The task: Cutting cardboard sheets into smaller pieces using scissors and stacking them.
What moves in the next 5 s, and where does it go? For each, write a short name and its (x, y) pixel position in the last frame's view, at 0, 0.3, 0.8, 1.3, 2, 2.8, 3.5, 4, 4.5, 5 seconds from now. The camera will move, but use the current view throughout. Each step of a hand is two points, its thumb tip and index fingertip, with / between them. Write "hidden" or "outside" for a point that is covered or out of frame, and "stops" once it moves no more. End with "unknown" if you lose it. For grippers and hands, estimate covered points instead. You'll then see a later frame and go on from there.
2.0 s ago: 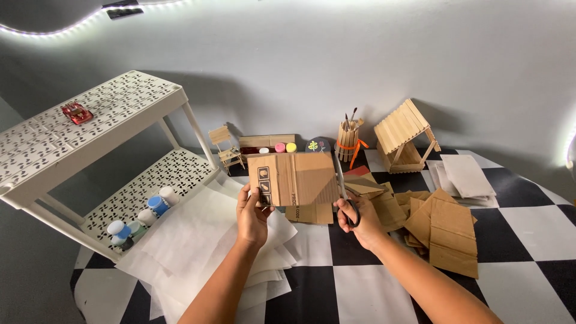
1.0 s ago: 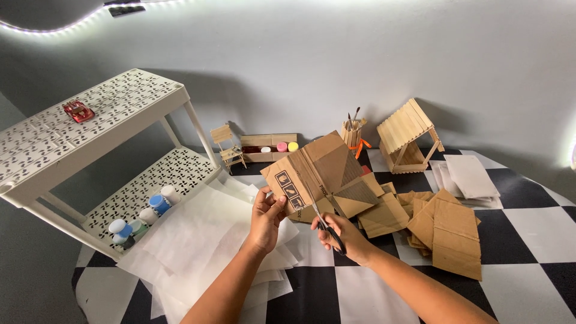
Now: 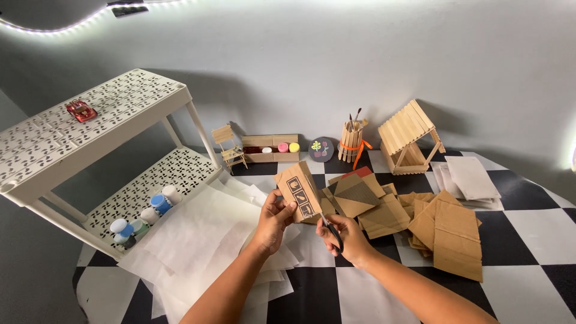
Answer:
black-handled scissors: (328, 224) (332, 220) (330, 218) (340, 227) (333, 222) (334, 210) (338, 229) (338, 229) (319, 213) (311, 247)
cardboard piece with printed symbols: (299, 193) (304, 199) (301, 199) (298, 201) (305, 208) (285, 196) (322, 206) (489, 290) (500, 294) (512, 298)
taped cardboard piece: (332, 178) (335, 179) (325, 184) (322, 194) (324, 196) (304, 187) (287, 180) (287, 180) (292, 184) (289, 181)
left hand: (296, 202)/(290, 193) (303, 207)/(297, 198) (300, 206)/(296, 195) (290, 205)/(294, 194) (299, 217)/(305, 202) (281, 203)/(284, 194) (309, 218)/(305, 202) (301, 214)/(305, 208) (289, 201)/(277, 170) (267, 171)/(279, 163)
right hand: (314, 229)/(317, 229) (321, 218)/(324, 228) (315, 222)/(321, 227) (348, 214)/(312, 238) (323, 226)/(323, 238) (320, 219)/(324, 215) (339, 202)/(339, 193) (445, 269)/(446, 276) (332, 249)/(324, 223) (334, 259)/(313, 248)

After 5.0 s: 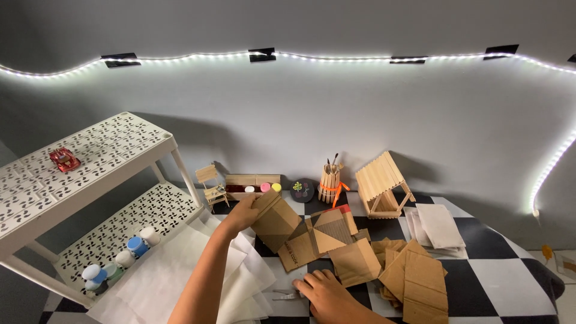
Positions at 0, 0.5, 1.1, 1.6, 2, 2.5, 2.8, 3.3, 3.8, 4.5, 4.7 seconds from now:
taped cardboard piece: (275, 221) (303, 247) (293, 248) (293, 248) (293, 248) (293, 248) (293, 248) (290, 259) (254, 243) (285, 233) (295, 233)
stack of plain cardboard pieces: (414, 279) (414, 279) (426, 284) (415, 274) (416, 276) (408, 273) (435, 264) (335, 237) (330, 245) (344, 243) (355, 241)
pile of taped cardboard pieces: (338, 241) (338, 241) (338, 241) (338, 241) (338, 241) (338, 241) (338, 241) (338, 241) (338, 241) (294, 228) (296, 232)
left hand: (254, 210)/(266, 200) (299, 244)/(292, 221) (407, 274)/(402, 239) (409, 263)/(391, 236) (404, 273)/(389, 243) (402, 264)/(393, 236) (326, 231)/(323, 205) (294, 245)/(286, 233) (253, 228)/(253, 216) (280, 220)/(278, 211) (292, 222)/(282, 209)
right hand: (314, 299)/(295, 287) (394, 286)/(389, 279) outside (416, 281)/(435, 269) (403, 270)/(424, 257) (410, 269)/(422, 252) (445, 267)/(472, 247) (336, 237)/(356, 216) (329, 243)/(346, 216) (347, 240)/(360, 212) (362, 240)/(373, 210)

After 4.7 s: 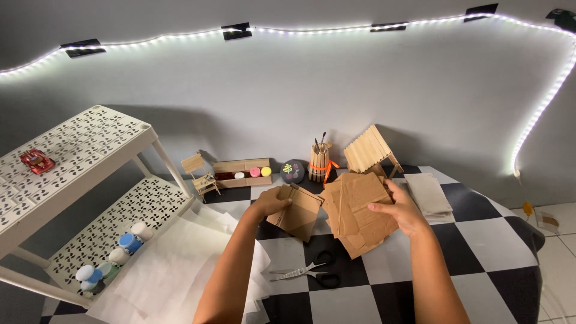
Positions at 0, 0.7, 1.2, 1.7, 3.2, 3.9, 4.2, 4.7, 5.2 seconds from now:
black-handled scissors: (309, 271) (309, 271) (309, 271) (309, 271) (309, 271) (309, 271) (309, 271) (309, 271) (297, 272)
taped cardboard piece: (297, 212) (271, 208) hidden hidden hidden hidden hidden hidden hidden
stack of plain cardboard pieces: (359, 212) (316, 208) (295, 203) (294, 203) (298, 215) (297, 213) (262, 203) (169, 264) (177, 271)
pile of taped cardboard pieces: (299, 211) (273, 209) hidden hidden hidden hidden hidden hidden hidden
left hand: (293, 201)/(282, 190) (280, 200)/(271, 187) (294, 224)/(279, 186) (305, 227)/(273, 181) (299, 228)/(279, 186) (298, 226)/(285, 198) (267, 212)/(245, 187) (159, 268)/(154, 233) (176, 255)/(178, 215)
right hand: (364, 211)/(373, 181) (325, 208)/(338, 184) (296, 222)/(325, 178) (295, 229)/(311, 185) (335, 179)/(322, 168) (329, 187)/(315, 178) (312, 189)/(308, 185) (234, 246)/(223, 225) (294, 269)/(299, 261)

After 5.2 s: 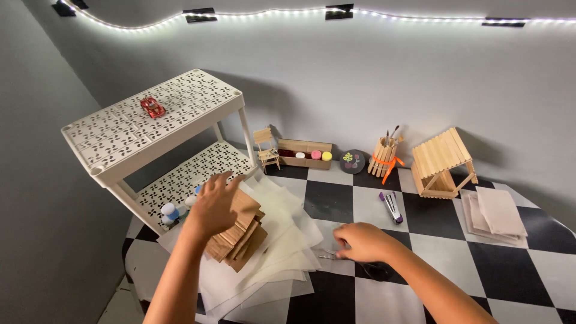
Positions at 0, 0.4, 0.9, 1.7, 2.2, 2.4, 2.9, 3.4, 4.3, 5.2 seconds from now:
black-handled scissors: (347, 257) (358, 235) (375, 203) stops
left hand: (236, 214)/(243, 179) (314, 273)/(333, 249) (286, 239)/(291, 243) (288, 232)/(292, 232) (292, 221)/(297, 204) (294, 220)/(298, 200) (293, 219)/(294, 196) (391, 260)/(373, 228) (339, 235)/(332, 216) (471, 288)/(466, 288)
right hand: (340, 255)/(346, 249) (366, 241)/(368, 239) (312, 202)/(310, 182) (355, 207)/(354, 205) (338, 261)/(322, 266) (335, 198)/(330, 186) (341, 274)/(333, 282) (402, 213)/(393, 215) (368, 322)/outside (447, 289)/(449, 259)

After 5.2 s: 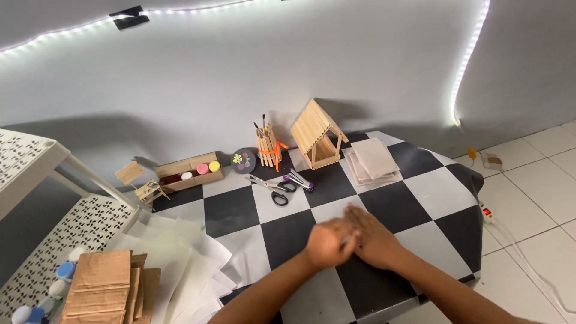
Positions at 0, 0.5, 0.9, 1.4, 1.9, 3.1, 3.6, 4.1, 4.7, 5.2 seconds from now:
purple stapler: (300, 181) (300, 181) (300, 181) (300, 181) (300, 181) (300, 181) (300, 181) (300, 181) (294, 167) (294, 170)
left hand: (355, 234)/(354, 234) (398, 236)/(390, 210) (372, 276)/(383, 272) (233, 237)/(242, 225) (297, 244)/(298, 227) (220, 199)/(220, 171) (268, 216)/(246, 202) (303, 247)/(314, 236) (275, 218)/(275, 209) (265, 222)/(270, 215)
right hand: (349, 240)/(343, 213) (407, 223)/(415, 215) (398, 226)/(404, 199) outside/(255, 288) (465, 238)/(492, 233) (270, 176)/(259, 174) (266, 175)/(258, 167) (317, 253)/(317, 255) (296, 187)/(290, 182) (274, 207)/(276, 199)

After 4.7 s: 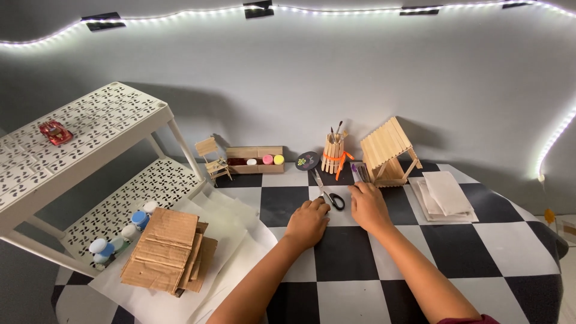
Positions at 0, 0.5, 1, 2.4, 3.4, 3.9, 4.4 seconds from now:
black-handled scissors: (327, 193) (325, 199) (331, 206) (351, 210) stops
translucent white paper sheet: (218, 236) (218, 236) (218, 236) (215, 240) (243, 242) (292, 251) (292, 251)
left hand: (327, 220)/(328, 211) (317, 221)/(322, 215) (310, 202)/(316, 195) (242, 256)/(248, 237) (220, 263)/(218, 238) (232, 266)/(234, 248) (173, 250)/(143, 224)
right hand: (354, 195)/(349, 189) (328, 209)/(331, 202) (333, 220)/(336, 210) (252, 229)/(253, 228) (295, 212)/(297, 215) (316, 194)/(321, 183) (242, 246)/(235, 240)

